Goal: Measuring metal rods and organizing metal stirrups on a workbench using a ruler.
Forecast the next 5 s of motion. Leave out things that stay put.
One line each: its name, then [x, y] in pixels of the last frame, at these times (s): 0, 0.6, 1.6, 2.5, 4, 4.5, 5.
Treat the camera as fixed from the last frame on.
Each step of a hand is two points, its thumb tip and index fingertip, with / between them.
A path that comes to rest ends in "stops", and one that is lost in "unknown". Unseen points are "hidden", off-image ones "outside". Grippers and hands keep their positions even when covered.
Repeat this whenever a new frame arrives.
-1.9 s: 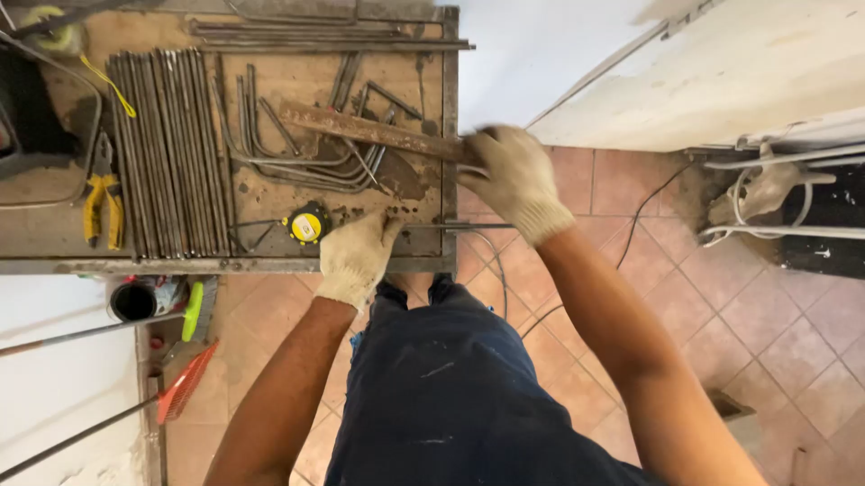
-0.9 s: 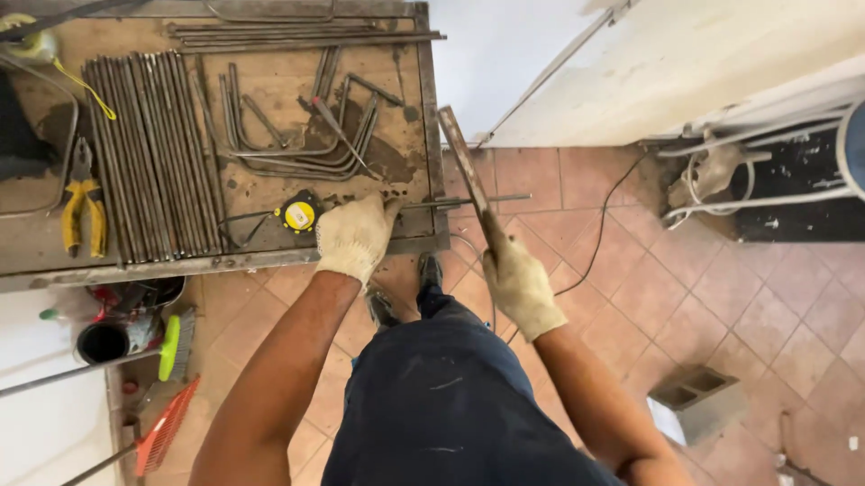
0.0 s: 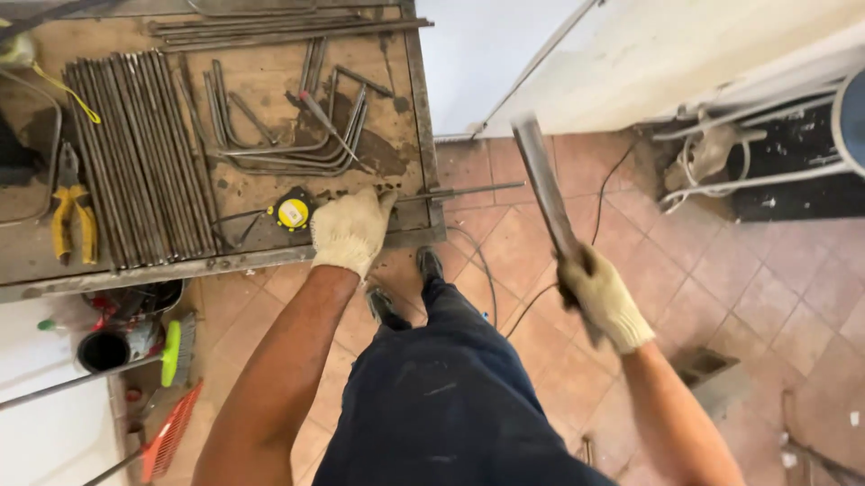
rusty flat metal bar: [558, 229] [606, 219] [565, 190] [538, 255] [487, 305] stops
left hand: [393, 197]/[367, 213] [373, 210]/[363, 223] [375, 201]/[360, 218] [384, 199]/[364, 221] [379, 213]/[351, 222] [392, 224]/[359, 224] [389, 199]/[371, 209]
right hand: [560, 265]/[556, 255] [628, 244]/[633, 234] [580, 194]/[577, 207] [545, 259]/[555, 283] [487, 298]/[480, 333] [478, 313]/[470, 320] [479, 310]/[470, 329]

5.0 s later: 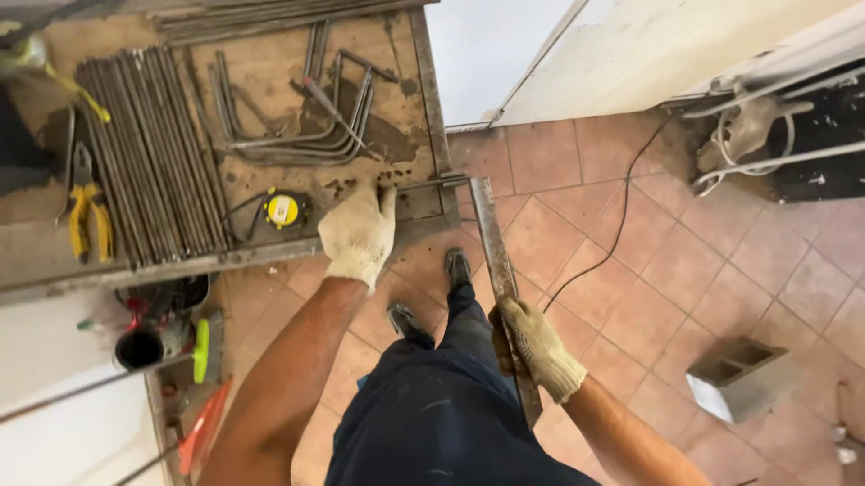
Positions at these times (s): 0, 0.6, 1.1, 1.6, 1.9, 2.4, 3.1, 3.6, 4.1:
rusty flat metal bar: [506, 297] [492, 307] [564, 419] [539, 366] [525, 332] [498, 299] [496, 302] [498, 312] [488, 309]
left hand: [392, 188]/[376, 200] [398, 191]/[379, 200] [313, 199]/[320, 203] [392, 200]/[381, 206] [403, 188]/[382, 200] [409, 196]/[384, 207] [413, 197]/[383, 206] [410, 201]/[386, 208] [407, 193]/[378, 204]
right hand: [496, 299]/[488, 319] [490, 307]/[480, 332] [563, 424]/[553, 443] [527, 368]/[521, 372] [514, 343]/[508, 340] [485, 303]/[479, 323] [492, 304]/[488, 310] [494, 309]/[481, 320] [479, 309]/[477, 330]

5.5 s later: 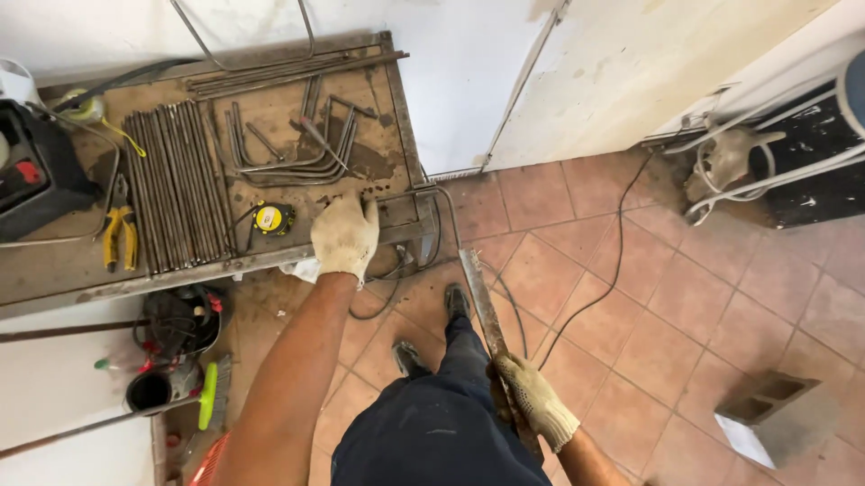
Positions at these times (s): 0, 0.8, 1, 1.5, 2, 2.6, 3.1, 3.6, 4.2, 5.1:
rusty flat metal bar: [497, 351] [488, 294] [494, 295] [497, 297] [545, 346] [475, 189] [424, 111] [352, 177] [342, 184] [342, 184]
U-shaped metal rod stirrup: [403, 194] [402, 193] [405, 187] [405, 190] [400, 196] [391, 194] [401, 191] [321, 161] [287, 133] [261, 105]
left hand: [371, 198]/[357, 209] [375, 202]/[360, 216] [378, 204]/[362, 213] [377, 203]/[359, 212] [316, 246]/[321, 261] [371, 213]/[364, 225] [333, 121]/[338, 145] [221, 120]/[248, 158] [204, 113]/[225, 102] [183, 96]/[197, 91]
right hand: [495, 359]/[491, 375] [475, 288]/[474, 295] [478, 291]/[480, 293] [494, 292]/[496, 311] [537, 357]/[539, 369] [487, 206]/[484, 199] [437, 118]/[440, 92] [347, 135]/[351, 125] [334, 100]/[327, 88] [298, 75]/[305, 70]

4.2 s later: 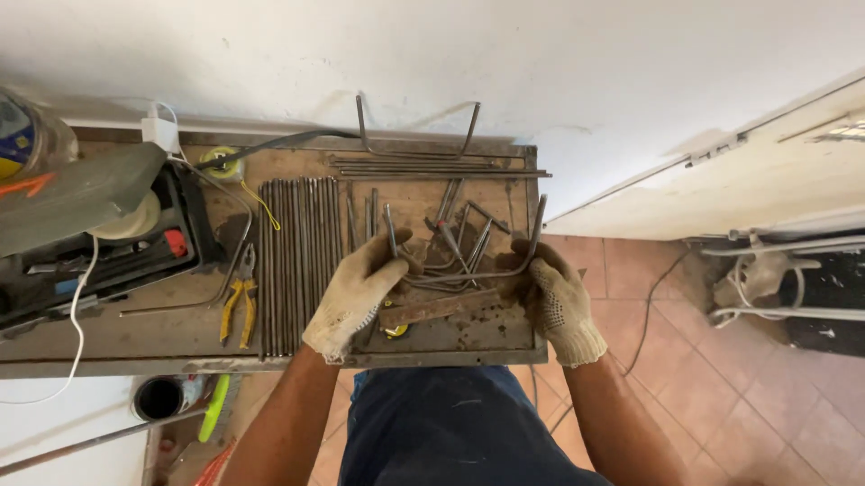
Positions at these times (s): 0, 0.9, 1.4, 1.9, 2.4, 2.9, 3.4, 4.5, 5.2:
U-shaped metal rod stirrup: [464, 277] [445, 245] [423, 168] [417, 155] stops
left hand: [408, 263]/[415, 239] [384, 235]/[387, 220] [373, 154]/[370, 152] [371, 144]/[364, 147] [368, 147]/[358, 152] stops
right hand: [523, 261]/[510, 239] [500, 236]/[498, 222] [470, 157]/[477, 155] [463, 160]/[475, 160] [459, 153]/[481, 156] [459, 149]/[478, 152] stops

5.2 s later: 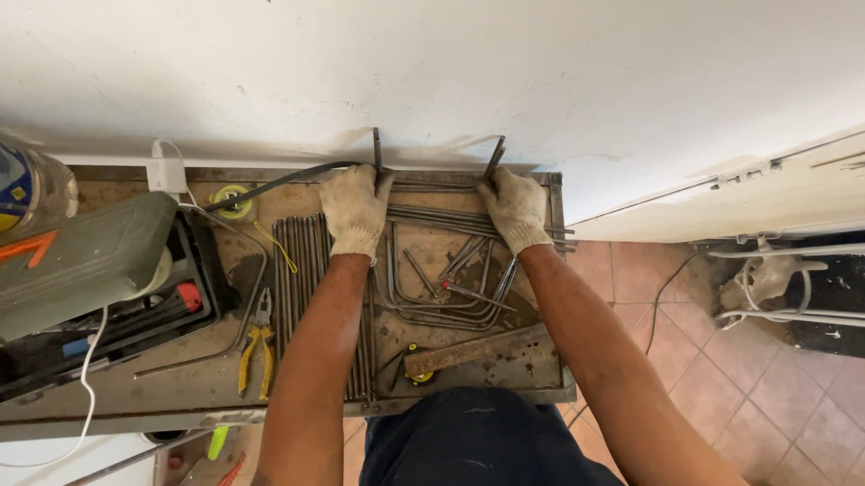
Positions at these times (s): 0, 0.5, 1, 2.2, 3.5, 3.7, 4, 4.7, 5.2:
left hand: [390, 179]/[373, 190] [392, 181]/[371, 188] [396, 181]/[373, 191] [366, 193]/[359, 178] [347, 344]/[334, 328] [347, 344]/[335, 329] [345, 340]/[333, 324] [348, 339]/[331, 329] [386, 168]/[378, 150]
right hand: [479, 185]/[494, 184] [480, 186]/[498, 180] [482, 180]/[500, 177] [500, 226]/[512, 207] [511, 355]/[523, 320] [511, 354]/[523, 319] [510, 354]/[526, 321] [508, 356]/[523, 320] [511, 357]/[519, 317]

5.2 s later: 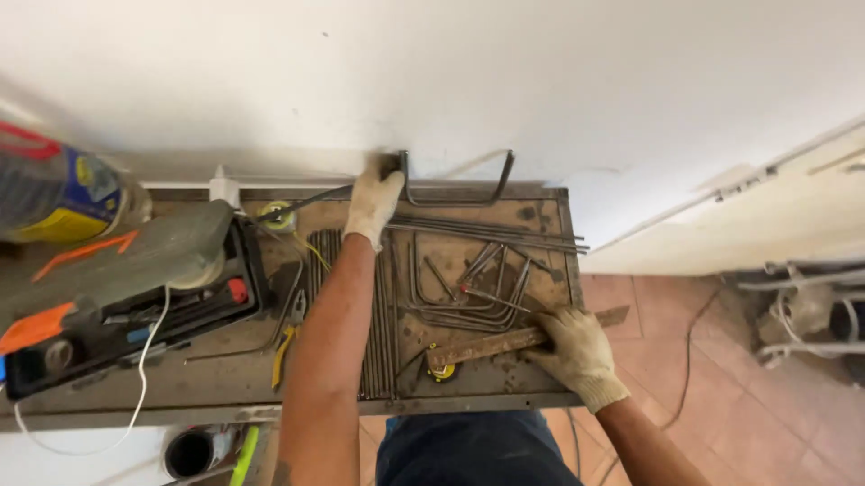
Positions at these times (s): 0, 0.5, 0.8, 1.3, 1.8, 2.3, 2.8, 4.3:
left hand: [405, 175]/[398, 163] [423, 176]/[413, 177] [419, 170]/[410, 164] [414, 170]/[409, 171] [408, 163]/[415, 163] [416, 179]/[411, 183] [419, 174]/[410, 177] [420, 170]/[414, 168]
right hand: [526, 356]/[532, 315] [510, 273]/[521, 250] [496, 187]/[509, 179] [505, 185]/[513, 176] [506, 186]/[518, 179] [504, 180]/[514, 176] stops

